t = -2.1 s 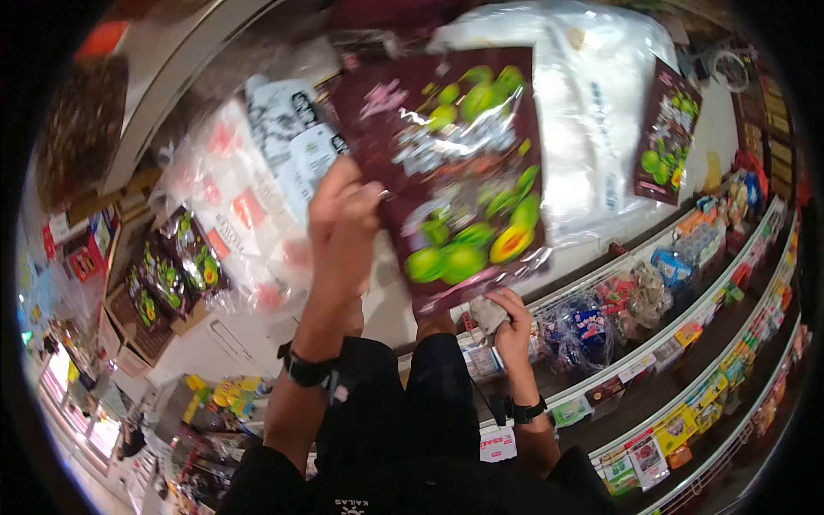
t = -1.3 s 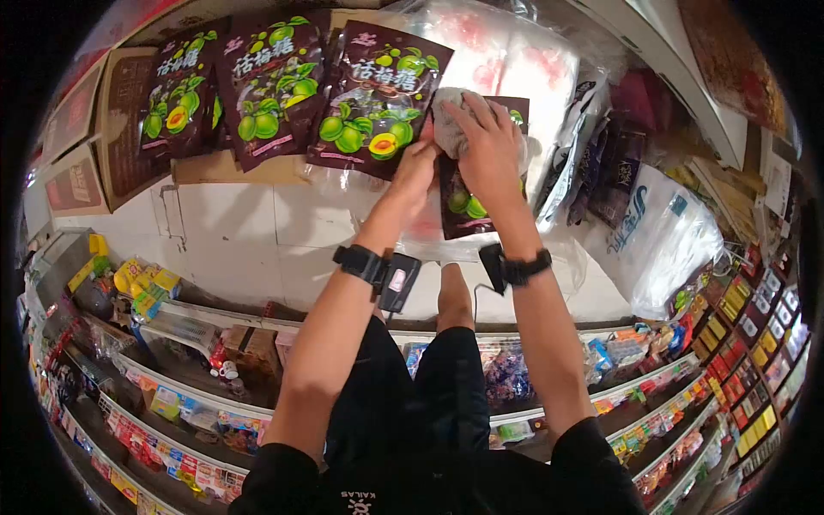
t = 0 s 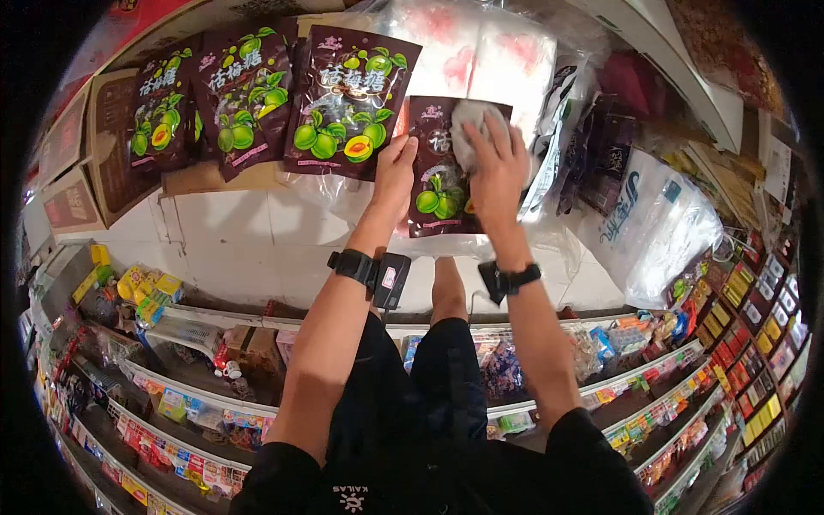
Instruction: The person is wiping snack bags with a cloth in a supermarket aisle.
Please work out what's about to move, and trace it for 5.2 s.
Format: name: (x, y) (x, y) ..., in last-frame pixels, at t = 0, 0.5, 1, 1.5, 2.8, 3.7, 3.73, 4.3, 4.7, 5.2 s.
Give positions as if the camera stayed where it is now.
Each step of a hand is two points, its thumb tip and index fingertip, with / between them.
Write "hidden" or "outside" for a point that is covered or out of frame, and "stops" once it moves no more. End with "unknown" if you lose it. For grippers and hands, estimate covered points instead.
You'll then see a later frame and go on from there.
gray wiping cloth: (476, 131) (475, 264) (468, 284) (451, 100) (472, 144) (454, 316) (455, 317) (512, 326) (558, 338) (611, 341)
brown plum candy bag: (453, 167) (473, 164) (467, 155) (457, 165) (468, 162) (360, 109) (355, 104) (384, 108) stops
left hand: (414, 139)/(422, 140) (427, 127)/(430, 139) (416, 174)/(431, 163) (408, 193)/(414, 187) (420, 187)/(413, 179) (298, 72)/(314, 70) (310, 69)/(318, 66) (618, 225)/(622, 215) (678, 297)/(690, 295) (653, 296)/(659, 295)
right hand: (480, 166)/(458, 132) (463, 289)/(450, 266) (468, 310)/(450, 298) (469, 119)/(454, 95) (491, 173)/(471, 149) (462, 335)/(447, 322) (462, 334)/(448, 321) (514, 344)/(511, 325) (554, 357)/(561, 337) (606, 356)/(613, 341)

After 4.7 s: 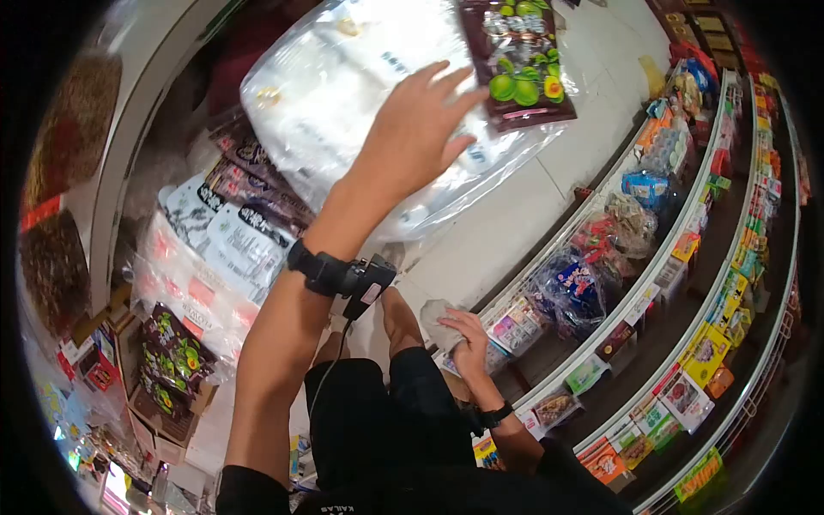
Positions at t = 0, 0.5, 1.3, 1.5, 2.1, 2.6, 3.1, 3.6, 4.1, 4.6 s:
gray wiping cloth: (440, 324) (532, 255) (418, 147) (440, 212) (433, 115) (440, 284) (436, 329) (352, 71) (381, 186) (407, 86)
brown plum candy bag: (518, 54) (457, 104) (434, 133) (441, 137) (426, 153) (428, 145) (398, 119) (402, 125) (418, 119) (410, 127)
left hand: (467, 129)/(477, 94) (407, 202)/(417, 186) (366, 77)/(368, 93) (368, 73)/(367, 89) (378, 81)/(377, 78) (379, 80)/(376, 78) (326, 182)/(347, 173) (337, 179)/(332, 169) stops
right hand: (461, 343)/(439, 322) (545, 279)/(534, 252) (404, 195)/(376, 179) (425, 263)/(402, 248) (436, 157)/(397, 119) (460, 307)/(432, 290) (461, 346)/(433, 329) (368, 70)/(339, 50) (379, 212)/(350, 193) (434, 125)/(393, 83)

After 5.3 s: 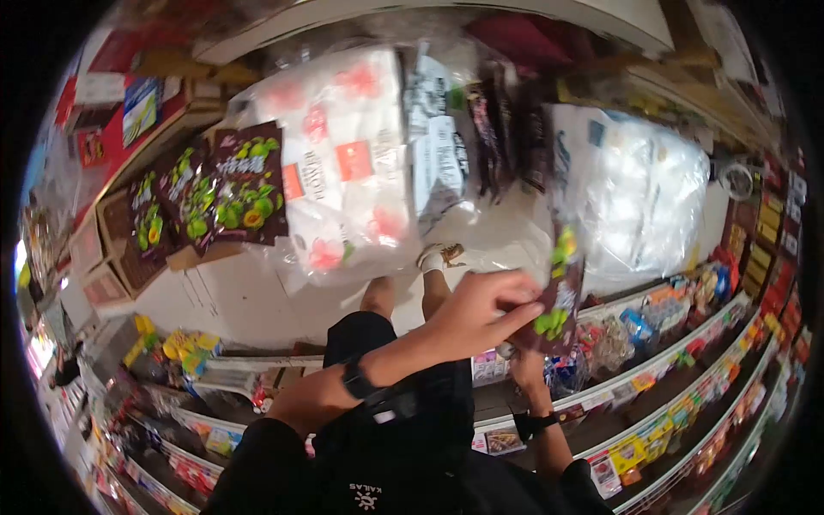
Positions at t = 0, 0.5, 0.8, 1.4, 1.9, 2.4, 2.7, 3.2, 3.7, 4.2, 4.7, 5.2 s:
gray wiping cloth: (548, 279) (463, 315) (457, 309) (472, 313) (404, 250) (345, 214) (366, 251) (362, 266) (364, 187) (377, 249) (399, 260) (371, 225)
brown plum candy bag: (556, 277) (271, 220) (255, 193) stops
white dried plum pouch: (443, 161) (443, 161) (443, 161) (375, 205) (363, 208) (363, 194) (373, 204) (373, 205) (375, 209) (366, 217) (368, 218) (363, 224)
left hand: (537, 313)/(536, 301) (200, 225)/(205, 215) (304, 179)/(310, 173) (358, 232)/(367, 230) (313, 204)/(320, 202) stops
right hand: (516, 346)/(510, 327) (480, 321)/(461, 309) (477, 319)/(456, 305) (491, 327)/(472, 307) (437, 261)/(396, 245) (340, 235)/(316, 227) (355, 286)/(345, 276) (373, 286)/(353, 285) (380, 201)/(349, 184) (374, 276)/(350, 268) (397, 291)/(371, 275) (378, 244)/(353, 231)

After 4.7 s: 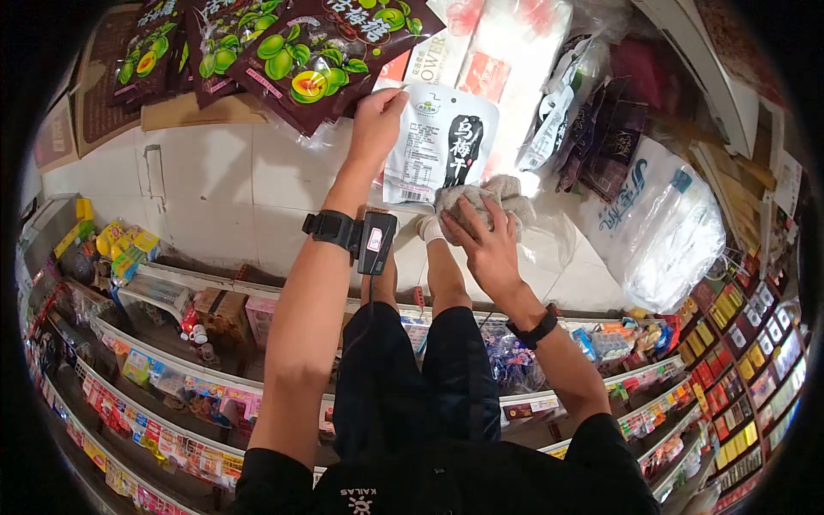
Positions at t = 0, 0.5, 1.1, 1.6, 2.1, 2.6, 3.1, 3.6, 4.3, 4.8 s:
gray wiping cloth: (484, 207) (493, 155) (497, 228) (500, 285) (497, 283) (508, 177) (461, 170) (460, 132) (503, 207) (506, 134)
white dried plum pouch: (440, 145) (435, 150) (438, 150) (519, 183) (444, 162) (461, 148) (461, 140) (453, 145) (469, 150) (465, 151)
left hand: (406, 95)/(409, 97) (407, 92)/(409, 96) (408, 94)/(408, 97) (509, 164)/(517, 161) (402, 97)/(415, 95) (426, 106)/(427, 100) (415, 88)/(435, 103) (415, 81)/(433, 97) (430, 114)/(435, 108) (431, 116)/(436, 107)
right hand: (463, 241)/(443, 213) (487, 180)/(467, 151) (494, 249)/(480, 223) (513, 305)/(499, 279) (516, 304)/(496, 275) (519, 211)/(500, 170) (424, 198)/(411, 171) (452, 163)/(435, 127) (500, 232)/(489, 205) (509, 158)/(497, 126)

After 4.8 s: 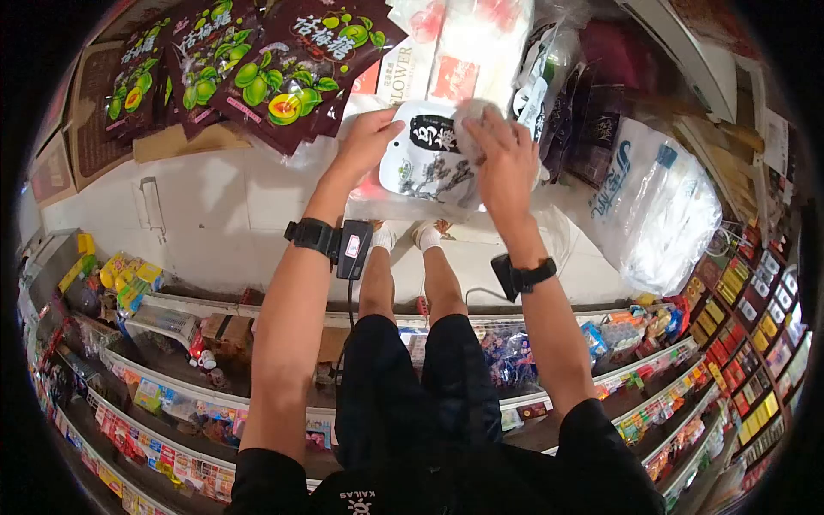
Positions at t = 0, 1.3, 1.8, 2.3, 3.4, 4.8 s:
gray wiping cloth: (479, 131) (495, 289) (513, 284) (511, 274) (420, 167) (485, 188)
white dried plum pouch: (444, 154) (453, 89) (470, 52) stops
white dried plum pouch: (529, 109) (529, 109) (536, 130) (492, 146) (439, 156) (449, 158)
left hand: (405, 124)/(411, 115) (489, 33)/(487, 21) (554, 96)/(556, 89) (484, 136)/(484, 121) (373, 129)/(390, 144) (400, 141)/(399, 146)
right hand: (486, 155)/(469, 125) (508, 305)/(494, 286) (523, 303)/(513, 281) (525, 296)/(511, 270) (397, 178)/(381, 152) (498, 210)/(483, 174)

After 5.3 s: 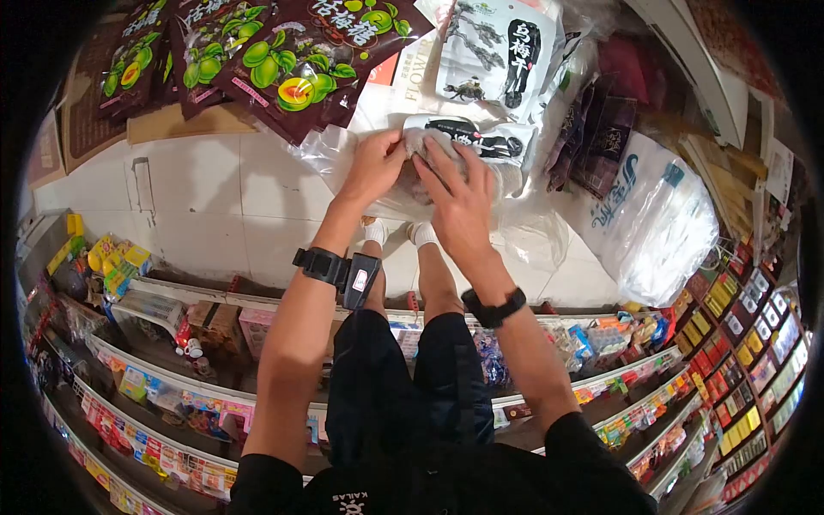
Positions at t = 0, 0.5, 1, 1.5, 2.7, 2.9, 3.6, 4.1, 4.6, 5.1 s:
gray wiping cloth: (440, 161) (500, 156) (487, 153) (505, 191) (491, 254) (489, 267) (460, 163) (447, 192) (434, 159) (487, 147)
white dried plum pouch: (474, 154) (458, 156) (460, 160) (460, 163) (473, 167) (548, 192) (444, 161) (454, 160) (460, 152) (436, 164)
left hand: (412, 140)/(411, 149) (413, 140)/(405, 153) (412, 142)/(403, 155) (411, 140)/(399, 154) (429, 166)/(435, 149) (488, 209)/(513, 199) (397, 140)/(399, 137) (398, 136)/(405, 137) (394, 146)/(401, 138) (383, 157)/(391, 152)
right hand: (451, 187)/(428, 153) (512, 167)/(500, 134) (496, 169)/(476, 138) (512, 218)/(508, 177) (504, 271)/(493, 244) (501, 286)/(489, 260) (469, 194)/(457, 152) (410, 214)/(387, 191) (427, 169)/(406, 138) (502, 163)/(491, 127)

